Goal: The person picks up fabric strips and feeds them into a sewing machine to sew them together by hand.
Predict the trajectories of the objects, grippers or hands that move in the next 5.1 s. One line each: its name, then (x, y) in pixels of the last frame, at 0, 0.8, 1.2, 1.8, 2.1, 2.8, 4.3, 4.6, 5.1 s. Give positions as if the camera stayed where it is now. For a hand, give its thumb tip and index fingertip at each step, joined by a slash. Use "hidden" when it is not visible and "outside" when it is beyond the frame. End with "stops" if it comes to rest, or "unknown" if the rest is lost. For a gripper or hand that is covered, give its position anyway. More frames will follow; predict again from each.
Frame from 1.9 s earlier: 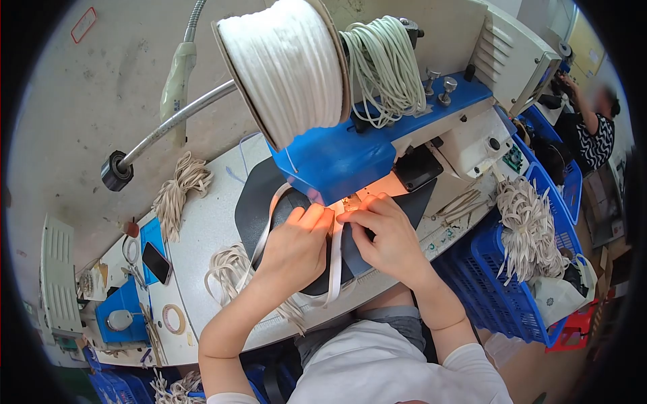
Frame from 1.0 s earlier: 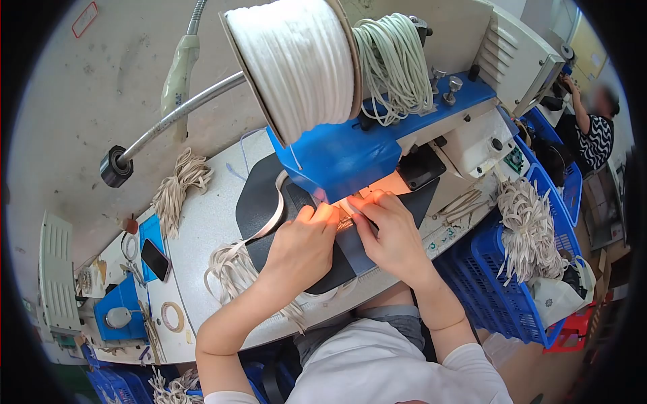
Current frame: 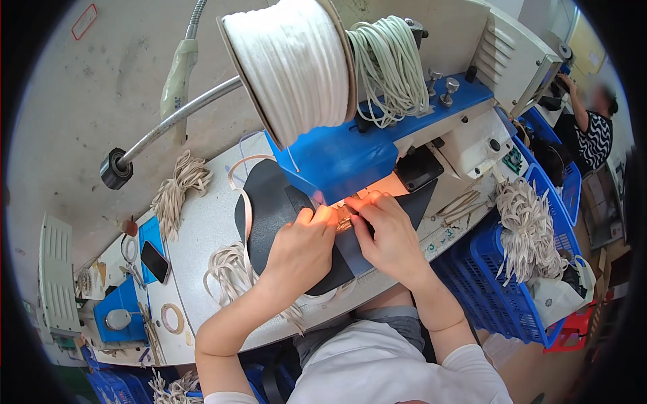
cream fabric strip: (235, 174) (242, 166) (246, 162) (313, 247) (291, 274) (229, 259) hidden hidden hidden
left hand: (323, 239)/(328, 213) (309, 190)/(315, 171) (299, 177)/(307, 159) (291, 244)/(287, 234) (212, 276)/(205, 265) (248, 274)/(240, 261) (357, 313)/(365, 290) (328, 250)/(331, 230) (332, 236)/(333, 215)
right hand: (355, 219)/(350, 203) (352, 228)/(340, 204) (352, 228)/(341, 205) (333, 262)/(339, 257) (403, 283)/(408, 286) (325, 318)/(324, 312) (374, 252)/(362, 243) (350, 238)/(340, 220) (354, 221)/(348, 204)

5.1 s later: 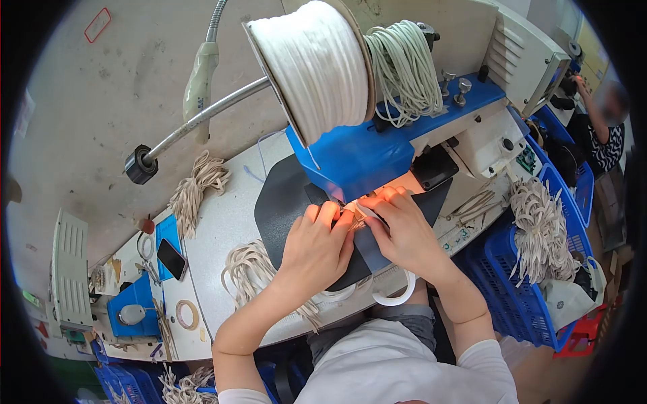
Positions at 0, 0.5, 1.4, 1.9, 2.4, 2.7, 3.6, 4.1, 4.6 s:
cream fabric strip: (408, 289) (410, 284) (377, 246) (358, 232) (354, 224) (353, 221) (303, 188) (276, 165) (362, 206)

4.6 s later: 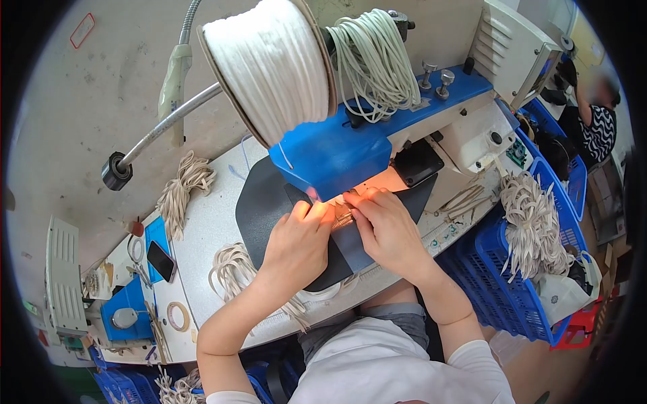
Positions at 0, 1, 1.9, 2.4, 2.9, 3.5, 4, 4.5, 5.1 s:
cream fabric strip: (342, 205) (267, 175) (288, 329) (228, 276) hidden hidden hidden hidden hidden
cream fabric strip: hidden hidden hidden hidden hidden (322, 304) (393, 294) (336, 218) (402, 286)
left hand: (319, 236)/(328, 211) (284, 169)/(288, 161) (208, 301)/(209, 292) (217, 274)/(230, 276) (238, 280)/(246, 291) (315, 315)/(315, 307) (388, 366)/(385, 344) (338, 250)/(337, 223) (335, 233)/(331, 215)
right hand: (356, 214)/(349, 200) (353, 221)/(343, 202) (361, 315)/(364, 320) (322, 332)/(325, 326) (333, 316)/(331, 309) (335, 306)/(328, 299) (366, 270)/(355, 255) (356, 231)/(343, 216) (352, 216)/(343, 198)

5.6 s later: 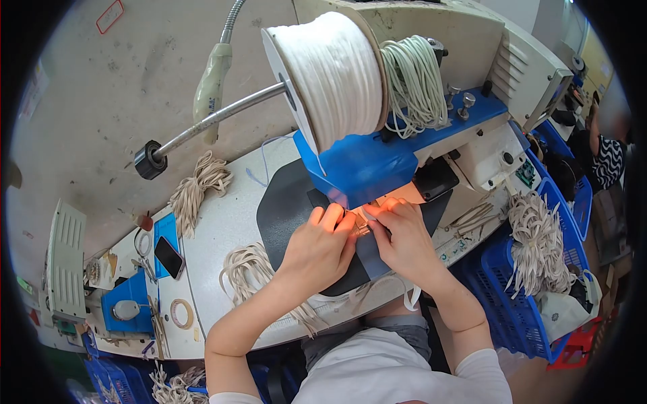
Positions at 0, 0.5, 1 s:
cream fabric strip: (416, 295) (396, 285) (370, 247)

